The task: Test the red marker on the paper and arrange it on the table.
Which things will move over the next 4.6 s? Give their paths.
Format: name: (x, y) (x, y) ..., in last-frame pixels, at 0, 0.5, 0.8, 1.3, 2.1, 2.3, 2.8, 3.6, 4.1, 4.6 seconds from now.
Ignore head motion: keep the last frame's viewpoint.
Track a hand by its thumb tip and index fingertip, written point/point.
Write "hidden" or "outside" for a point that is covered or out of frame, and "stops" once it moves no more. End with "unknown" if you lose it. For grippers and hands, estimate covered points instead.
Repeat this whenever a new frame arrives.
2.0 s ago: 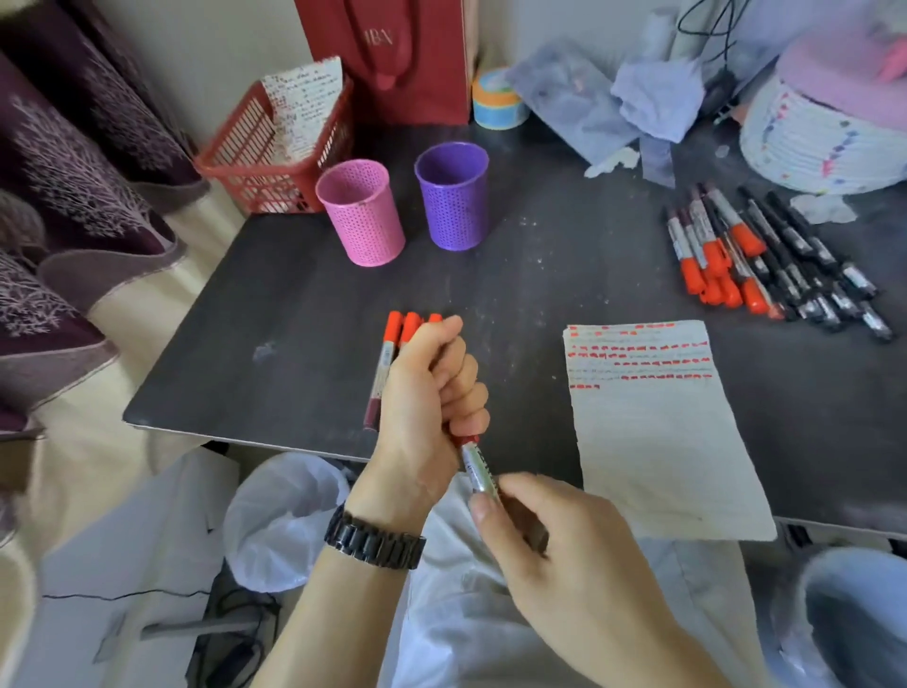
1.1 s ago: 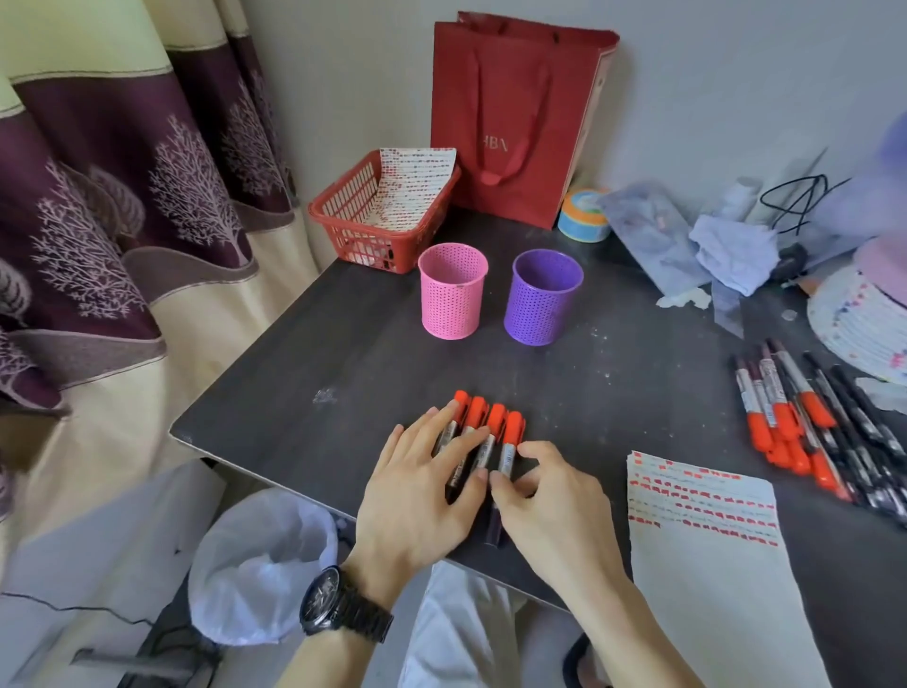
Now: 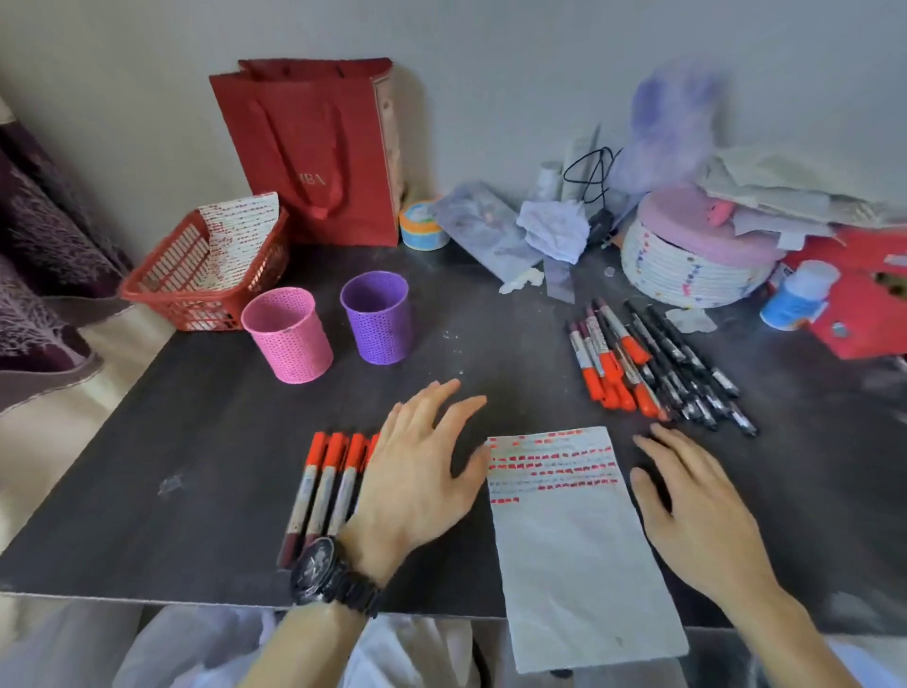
red-capped marker: (621, 331) (621, 331) (619, 332) (597, 326) (562, 510) (562, 522) (574, 559) (737, 534) (662, 490) (568, 457)
left hand: (482, 446)/(481, 395) (638, 359)/(635, 324) (644, 369)/(631, 342) (581, 323)/(590, 319) (468, 492)/(505, 499) (470, 538)/(502, 526) (507, 568)/(528, 616) (450, 585)/(447, 664) (543, 529)/(493, 459) (523, 530)/(470, 452)
right hand: (640, 482)/(642, 448) (638, 475)/(640, 445) (639, 476)/(641, 445) (639, 474)/(639, 443) (588, 521)/(573, 499) (590, 522)/(567, 498) (582, 541)/(562, 547) (759, 460)/(790, 529) (709, 448)/(630, 469) (526, 440)/(527, 452)

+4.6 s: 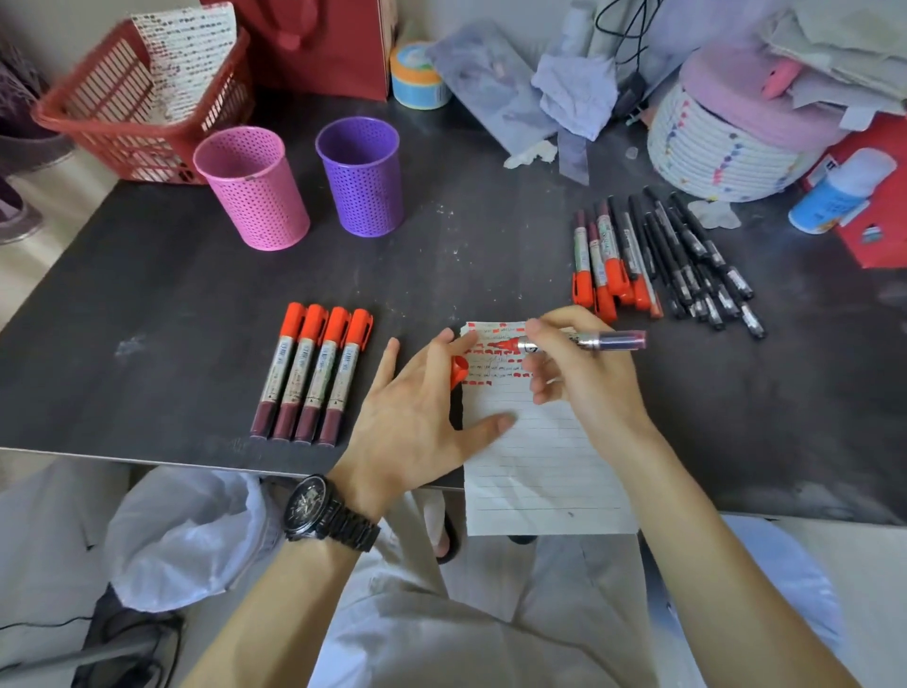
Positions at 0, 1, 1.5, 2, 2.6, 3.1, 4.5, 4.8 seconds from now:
red-capped marker: (570, 342) (563, 359) (563, 359) (564, 360) (633, 345) (626, 433) (554, 537) (540, 539)
left hand: (513, 412)/(462, 333) (504, 396)/(461, 342) (504, 395)/(462, 340) (503, 396)/(463, 338) (513, 395)/(472, 328) (454, 428)/(469, 408) (504, 530)/(512, 500) (500, 529)/(509, 503)
right hand: (527, 321)/(527, 334) (522, 348)/(522, 365) (522, 346)/(523, 361) (524, 345)/(525, 357) (601, 297)/(605, 336) (638, 430)/(593, 415) (594, 556)/(555, 514) (560, 547)/(533, 543)

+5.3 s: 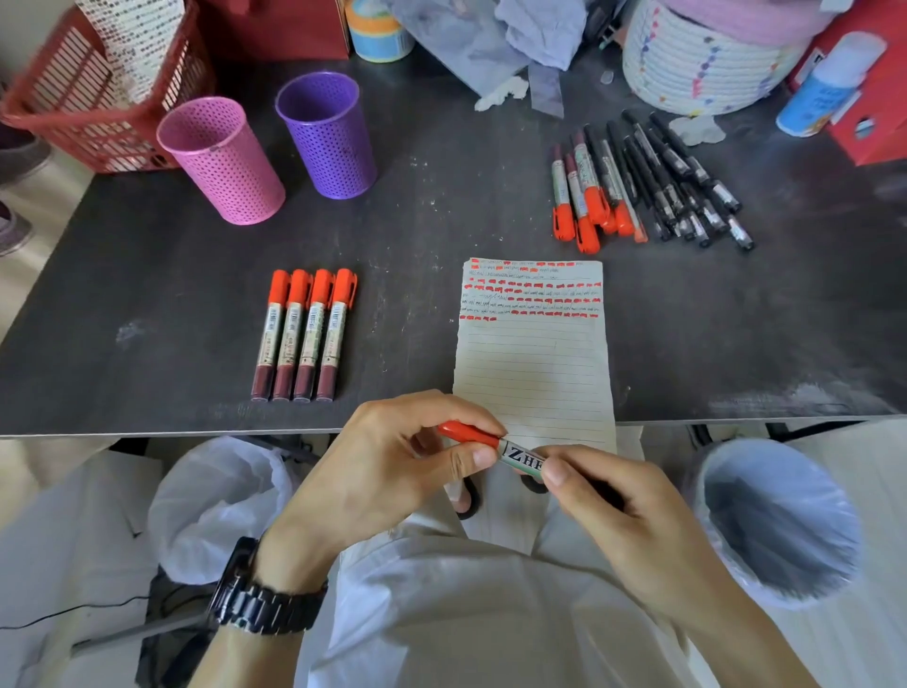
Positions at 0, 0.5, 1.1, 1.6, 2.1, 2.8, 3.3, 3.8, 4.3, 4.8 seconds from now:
red-capped marker: (527, 460) (484, 446) (433, 396) (353, 408) (375, 331) (359, 334) (359, 318) stops
red-capped marker: (561, 192) (561, 192) (561, 192) (561, 192) (561, 192) (561, 192) (561, 192) (561, 192) (538, 201) (513, 170)
left hand: (493, 454)/(503, 432) (325, 280)/(387, 301) (378, 237)/(341, 328) (280, 240)/(318, 287) (223, 296)/(203, 259) (224, 294)/(203, 261) (224, 294)/(205, 263) (290, 249)/(286, 225) (572, 194)/(538, 198) (492, 175)/(492, 198)
right hand: (554, 458)/(524, 474) (512, 459)/(465, 467) (471, 418)/(427, 413) (341, 439)/(347, 410) (368, 330)/(370, 311) (345, 328)/(358, 293) (399, 303)/(402, 283) (618, 309)/(615, 280) (604, 305)/(612, 273) (605, 311)/(604, 280)

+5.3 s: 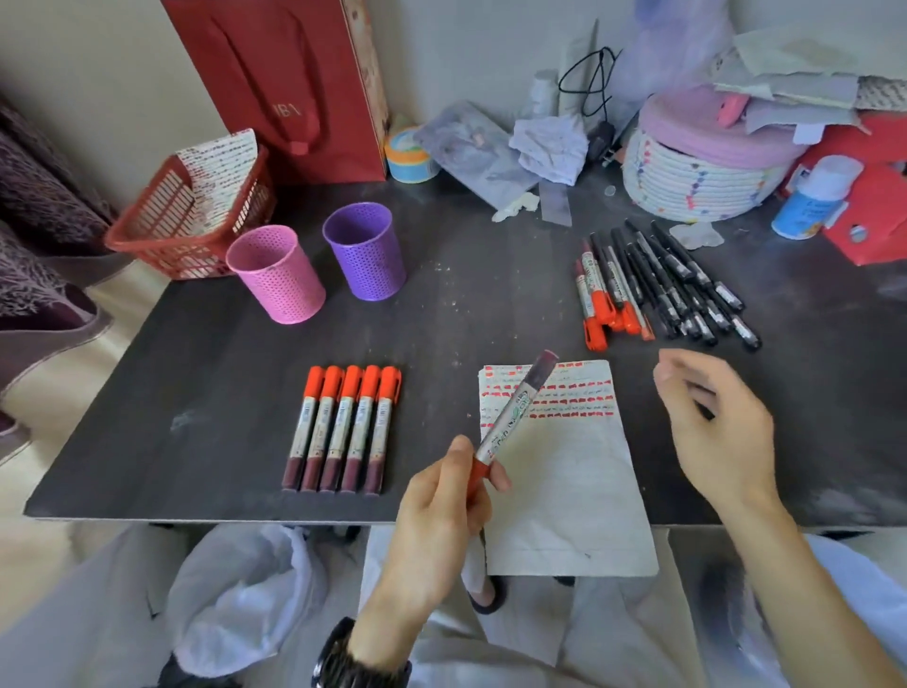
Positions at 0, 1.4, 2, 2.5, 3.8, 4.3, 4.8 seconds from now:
red-capped marker: (509, 421) (599, 526) (674, 492) (659, 401) (592, 402) stops
left hand: (462, 432)/(501, 494) (526, 519)/(514, 591) (511, 542)/(507, 623) (513, 442)/(477, 396) (532, 446)/(478, 398) stops
right hand: (655, 369)/(651, 353) (610, 451)/(642, 522) (686, 436)/(709, 487) (724, 357)/(635, 388) (553, 393)/(562, 418) stops

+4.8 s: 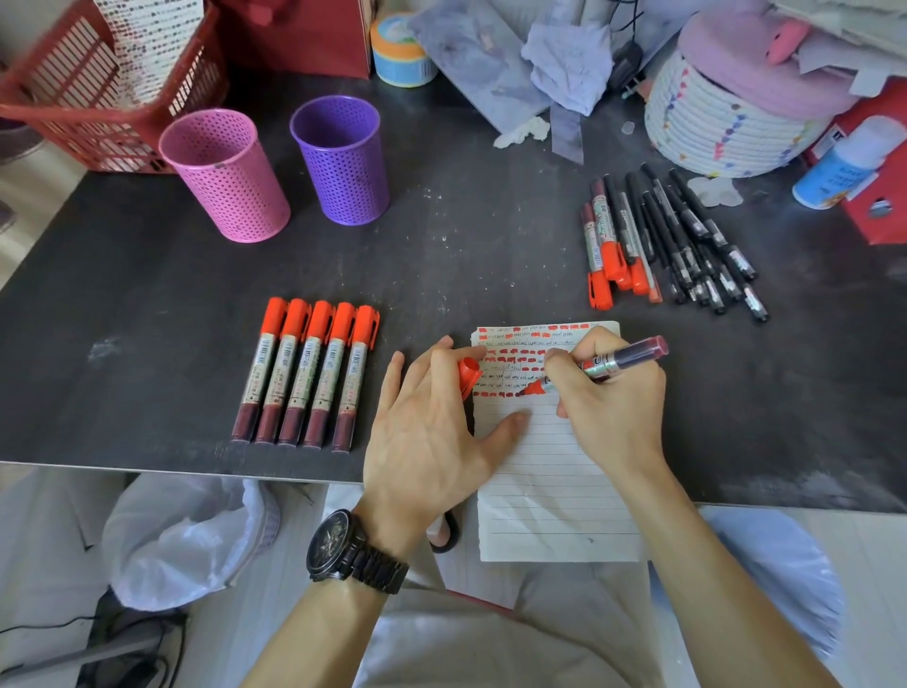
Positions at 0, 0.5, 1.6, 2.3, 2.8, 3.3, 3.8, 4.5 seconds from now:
red-capped marker: (594, 367) (648, 345) (646, 485) (571, 512) (533, 519) (516, 504) (479, 516) (445, 520)
left hand: (526, 410)/(472, 351) (531, 407)/(475, 351) (469, 479)/(473, 462) (504, 510)/(513, 486) (488, 498)/(496, 488) (378, 380)/(420, 346) (438, 349)/(408, 430) (419, 354)/(367, 431)
right hand: (555, 353)/(565, 381) (603, 311)/(627, 350) (640, 487)/(629, 491) (601, 540)/(559, 494) (545, 535)/(514, 519) (543, 528)/(503, 516) (494, 540)/(463, 522) (453, 549)/(433, 607)

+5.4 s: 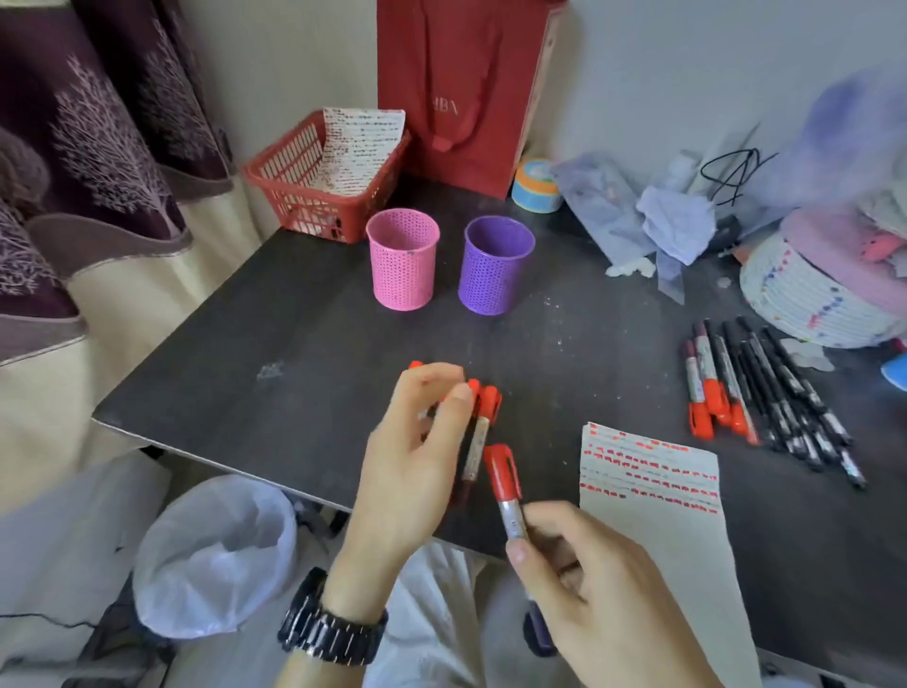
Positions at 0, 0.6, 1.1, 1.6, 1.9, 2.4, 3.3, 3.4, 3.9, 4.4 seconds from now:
red-capped marker: (517, 539) (506, 458) (492, 454) stops
red-capped marker: (694, 387) (694, 387) (694, 387) (694, 387) (694, 387) (696, 391) (715, 403) (705, 430) (716, 579) (755, 647)
left hand: (470, 391)/(476, 386) (352, 380)/(327, 345) (352, 381)/(328, 348) (355, 382)/(330, 348) (359, 389)/(342, 356) (744, 414)/(697, 387) (689, 408)/(704, 418) (678, 446)/(687, 462) (669, 564)/(688, 632) (703, 595)/(651, 660)
right hand: (508, 552)/(505, 536) (503, 438)/(513, 407) (483, 437)/(509, 407) (680, 470)/(673, 447) (739, 516)/(743, 486) (734, 512)/(739, 480) (741, 505)/(741, 486) (769, 500)/(765, 480) (839, 559)/(742, 563) (825, 576)/(837, 674)

